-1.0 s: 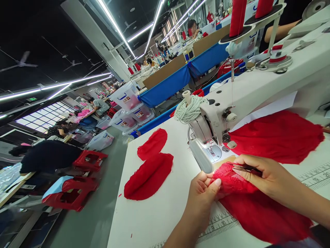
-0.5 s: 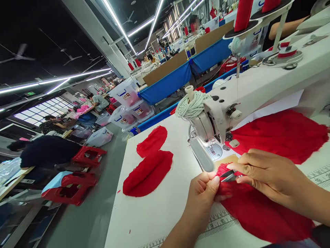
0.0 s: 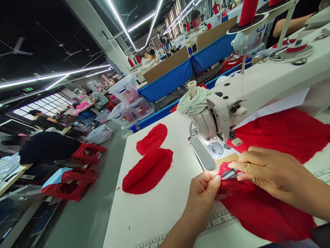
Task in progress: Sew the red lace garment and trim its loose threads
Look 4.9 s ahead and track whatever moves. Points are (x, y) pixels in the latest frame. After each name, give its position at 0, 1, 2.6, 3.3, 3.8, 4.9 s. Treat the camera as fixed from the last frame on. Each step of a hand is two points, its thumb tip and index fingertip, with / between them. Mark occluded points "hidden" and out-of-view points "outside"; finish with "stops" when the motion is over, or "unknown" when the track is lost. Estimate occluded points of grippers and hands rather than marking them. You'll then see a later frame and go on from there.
thread snips: (232, 174) (271, 185) (256, 222) (232, 207) (239, 191) (241, 174)
red lace fabric piece: (260, 210) (261, 222) (232, 207) (241, 208) (243, 207) (245, 205)
left hand: (224, 175)/(226, 185) (245, 208)/(232, 178) (219, 192)/(222, 190) (227, 181)/(232, 184) (224, 176)/(222, 179) (229, 180)/(224, 187)
right hand: (244, 170)/(236, 177) (245, 184)/(245, 198) (243, 215)/(235, 216) (244, 195)/(225, 187) (239, 193)/(226, 177) (244, 182)/(234, 169)

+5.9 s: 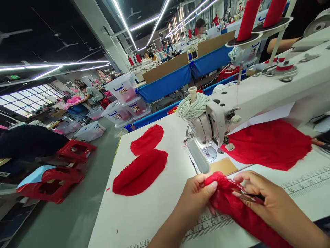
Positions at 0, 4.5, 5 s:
small red fabric stack: (147, 140) (147, 140) (164, 137)
left hand: (222, 183)/(220, 192) (155, 152)/(152, 156) (163, 140)/(164, 136)

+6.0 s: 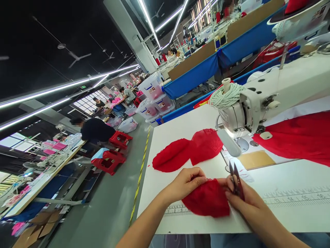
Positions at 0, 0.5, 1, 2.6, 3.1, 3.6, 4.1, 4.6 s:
thread snips: (236, 181) (192, 146) hidden hidden hidden outside stops
red lace fabric piece: (208, 198) (187, 203) (175, 231) hidden hidden hidden hidden hidden
small red fabric stack: (206, 145) (206, 140) (177, 208) (171, 131) (168, 137) stops
red lace fabric piece: hidden hidden hidden (175, 156) (175, 156) (172, 161) (144, 158) (195, 184)
left hand: (208, 179)/(202, 186) (185, 190)/(186, 194) (173, 195)/(172, 200) (169, 130)/(169, 131) (167, 147)/(168, 149) (163, 152)/(165, 155) (132, 149)/(136, 151) (181, 174)/(182, 179)
right hand: (222, 192)/(228, 194) (188, 150)/(187, 145) (182, 176)/(191, 178) unknown

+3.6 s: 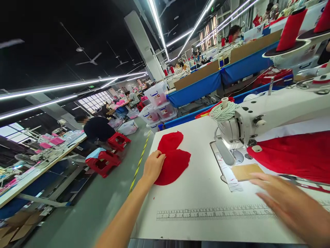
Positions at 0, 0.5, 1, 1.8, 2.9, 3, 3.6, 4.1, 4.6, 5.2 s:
red lace fabric piece: (171, 166) (146, 159) (192, 189) (241, 213) (239, 210) (239, 211) (252, 212) (240, 202) (233, 187) (235, 191)
left hand: (164, 156)/(166, 159) (139, 149)/(141, 151) (181, 176)/(181, 180) (237, 186)/(231, 186) (241, 186)/(237, 186) (242, 190)/(237, 190) (262, 229)/(254, 225) (225, 173)/(230, 181) (228, 168)/(231, 171) (228, 170)/(234, 171)
right hand: (254, 199)/(241, 186) (198, 177)/(196, 166) (206, 190)/(193, 178) (243, 184)/(238, 182) (240, 166)/(232, 173) (237, 170)/(236, 177) (244, 164)/(248, 175) (247, 166)/(244, 165) (244, 188)/(246, 203) (242, 190)/(250, 206)

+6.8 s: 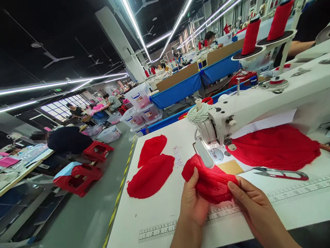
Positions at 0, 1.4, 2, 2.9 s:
red lace fabric piece: (210, 181) (205, 177) (205, 176) (229, 208)
left hand: (196, 164)/(201, 162) (195, 166)/(195, 160) (196, 166)/(195, 161) (221, 199)/(221, 192)
right hand: (226, 186)/(231, 193) (223, 178)/(230, 188) (225, 175)/(230, 187) (245, 185)/(235, 171)

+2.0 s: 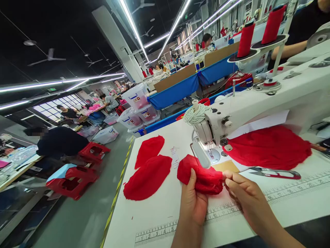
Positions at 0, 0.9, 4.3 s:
red lace fabric piece: (202, 176) (225, 209) (244, 151)
red lace fabric piece: (147, 178) (147, 178) (151, 187)
left hand: (193, 167)/(193, 162) (217, 199)/(217, 193) (155, 201)/(162, 202)
right hand: (221, 176)/(226, 187) (241, 185)/(231, 171) (210, 215)/(202, 187)

